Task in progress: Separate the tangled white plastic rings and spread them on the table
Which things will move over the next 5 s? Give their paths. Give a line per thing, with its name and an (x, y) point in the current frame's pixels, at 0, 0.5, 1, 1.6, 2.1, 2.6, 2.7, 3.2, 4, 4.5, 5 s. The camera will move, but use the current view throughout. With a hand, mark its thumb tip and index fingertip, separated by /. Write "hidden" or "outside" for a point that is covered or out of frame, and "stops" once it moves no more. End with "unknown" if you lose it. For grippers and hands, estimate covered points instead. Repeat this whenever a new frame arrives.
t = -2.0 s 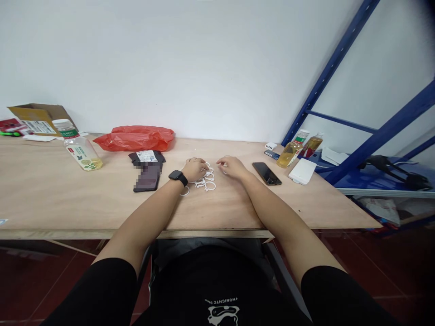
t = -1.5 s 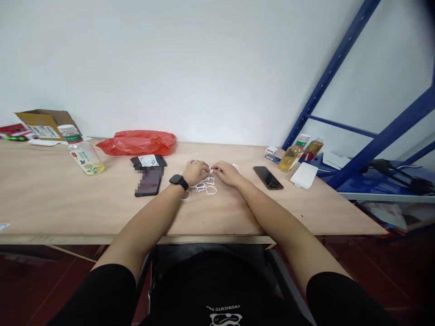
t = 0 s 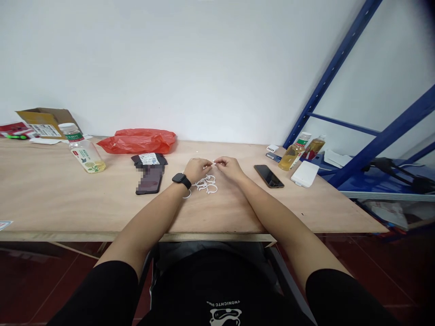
white plastic ring: (213, 166) (227, 165) hidden hidden hidden hidden hidden hidden hidden hidden hidden
white plastic ring: hidden (210, 176) (211, 166) (212, 166) (225, 164) hidden hidden hidden hidden hidden hidden
white plastic ring: hidden hidden (211, 179) (211, 179) (211, 178) (212, 177) (212, 177) (212, 168) (212, 165) (227, 163) hidden
white plastic ring: (212, 188) (212, 188) (212, 188) (212, 188) (212, 188) (212, 188) (212, 188) (212, 188) (212, 188) (212, 189) (208, 166)
left hand: (211, 167)/(212, 166) (207, 176)/(210, 176) (209, 166)/(212, 164) (213, 163)/(211, 164) (212, 178)/(213, 177) (208, 178)/(210, 177) (207, 177)/(211, 176) (213, 166)/(213, 167) (213, 163)/(212, 163) (210, 184)/(211, 183) (206, 166)/(207, 163)
right hand: (217, 163)/(213, 162) (230, 160)/(226, 159) (214, 165)/(212, 164) (214, 163)/(212, 164) (227, 162)/(224, 161) (218, 179)/(211, 178) (216, 179)/(212, 180) (211, 167)/(212, 167) (212, 164)/(211, 161) (228, 160)/(225, 157) (215, 166)/(212, 163)

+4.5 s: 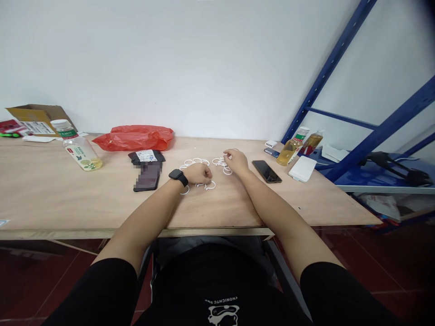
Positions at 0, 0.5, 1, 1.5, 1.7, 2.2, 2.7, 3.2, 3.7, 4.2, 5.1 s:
white plastic ring: (210, 185) (206, 162) (205, 163) (210, 163) (209, 163) (222, 162) hidden hidden hidden hidden hidden
white plastic ring: hidden hidden hidden hidden hidden (205, 164) (207, 166) (208, 164) (209, 162) (214, 160) hidden
left hand: (208, 180)/(209, 179) (204, 163)/(206, 160) (203, 163)/(207, 163) (212, 160)/(211, 162) (211, 159)/(209, 161) (202, 168)/(204, 165) (204, 165)/(206, 166) (210, 160)/(209, 161) (211, 158)/(211, 161) (209, 163)/(208, 161) (207, 161)/(210, 160)
right hand: (226, 156)/(223, 153) (213, 162)/(210, 159) (209, 165)/(205, 164) (213, 160)/(212, 162) (211, 160)/(210, 162) (225, 159)/(224, 159) (208, 169)/(206, 164) (210, 161)/(210, 160) (211, 158)/(209, 159) (214, 158)/(211, 154) (210, 162)/(208, 157)

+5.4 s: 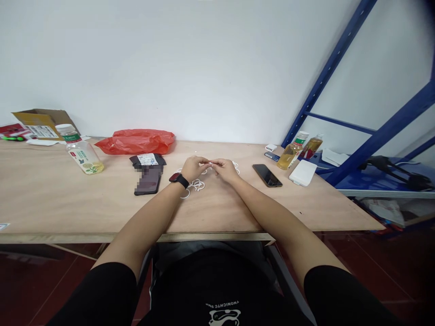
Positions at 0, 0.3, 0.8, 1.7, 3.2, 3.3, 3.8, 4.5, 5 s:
white plastic ring: hidden hidden hidden (202, 171) (209, 166) (209, 165) (211, 167) (221, 163) hidden
left hand: (211, 164)/(210, 164) (211, 164)/(210, 166) (210, 164)/(212, 166) (201, 173)/(199, 171) (208, 166)/(210, 166) (207, 165)/(210, 165) (209, 165)/(210, 167) (198, 176)/(203, 176) (204, 170)/(203, 171)
right hand: (210, 164)/(208, 162) (209, 166)/(210, 165) (209, 165)/(212, 165) (218, 165)/(215, 163) (210, 165)/(206, 164) (210, 165)/(207, 164) (211, 167)/(209, 167) (220, 161)/(218, 158) (213, 167)/(210, 165)

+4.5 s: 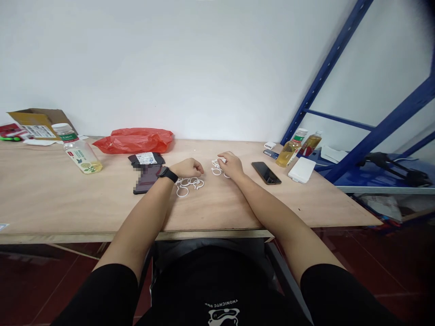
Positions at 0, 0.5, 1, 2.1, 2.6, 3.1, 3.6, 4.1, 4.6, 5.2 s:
white plastic ring: hidden (203, 171) (206, 168) (222, 161) hidden hidden hidden hidden hidden hidden
white plastic ring: hidden (202, 179) (202, 179) (205, 179) (205, 173) (206, 169) (208, 164) (210, 166) (211, 164) (214, 164)
left hand: (197, 175)/(202, 174) (203, 169)/(202, 170) (205, 167)/(208, 165) (208, 181)/(207, 176) (205, 174)/(205, 174) (205, 167)/(205, 170) (207, 162)/(206, 160) (209, 164)/(210, 165) (209, 163)/(209, 164) (195, 166)/(195, 163)
right hand: (220, 160)/(217, 156) (212, 165)/(209, 164) (208, 167)/(206, 166) (224, 157)/(220, 156) (211, 168)/(207, 167) (209, 171)/(206, 169) (210, 167)/(210, 168) (211, 165)/(208, 165) (209, 167)/(207, 160) (212, 165)/(210, 161)

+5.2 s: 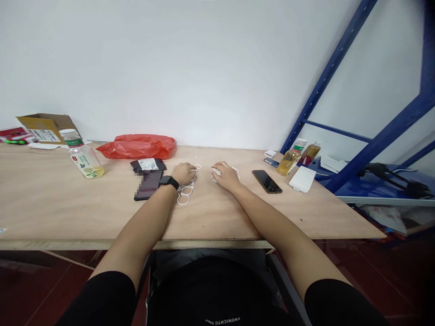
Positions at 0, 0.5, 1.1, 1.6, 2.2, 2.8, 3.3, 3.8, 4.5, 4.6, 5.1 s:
white plastic ring: (197, 168) (197, 168) (198, 166) (203, 168) (208, 168) stops
white plastic ring: hidden hidden hidden hidden hidden (208, 168) (210, 172) (211, 172) (217, 169) (217, 170) hidden
left hand: (196, 173)/(196, 169) (200, 175)/(197, 170) (202, 172)/(196, 168) (199, 172)/(197, 170) (192, 172)/(192, 172) (207, 171)/(206, 172) (211, 174)/(209, 177) (211, 171)/(210, 172) (189, 171)/(191, 169) (191, 174)/(193, 172) (195, 176)/(196, 178)

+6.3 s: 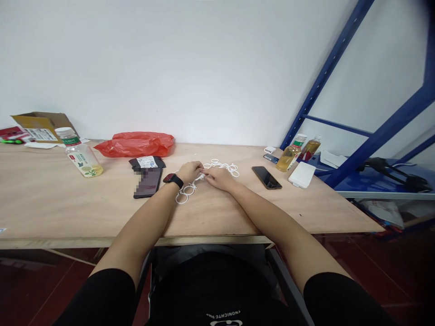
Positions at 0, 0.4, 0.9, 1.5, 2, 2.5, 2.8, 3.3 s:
white plastic ring: (202, 175) (204, 172) (206, 169) (209, 170) (215, 164) hidden hidden hidden
white plastic ring: hidden hidden hidden hidden (195, 180) (199, 178) (204, 171) (209, 169)
left hand: (200, 169)/(203, 170) (207, 172)/(206, 171) (207, 169)/(206, 167) (209, 168)/(208, 169) (201, 165)/(200, 166) (197, 175)/(198, 176) (201, 167)/(202, 166) (208, 171)/(207, 169)
right hand: (205, 178)/(201, 173) (208, 176)/(207, 177) (209, 170)/(207, 171) (210, 169)/(208, 170) (219, 165)/(212, 162) (208, 174)/(204, 171) (208, 170)/(205, 168) (210, 167)/(207, 167)

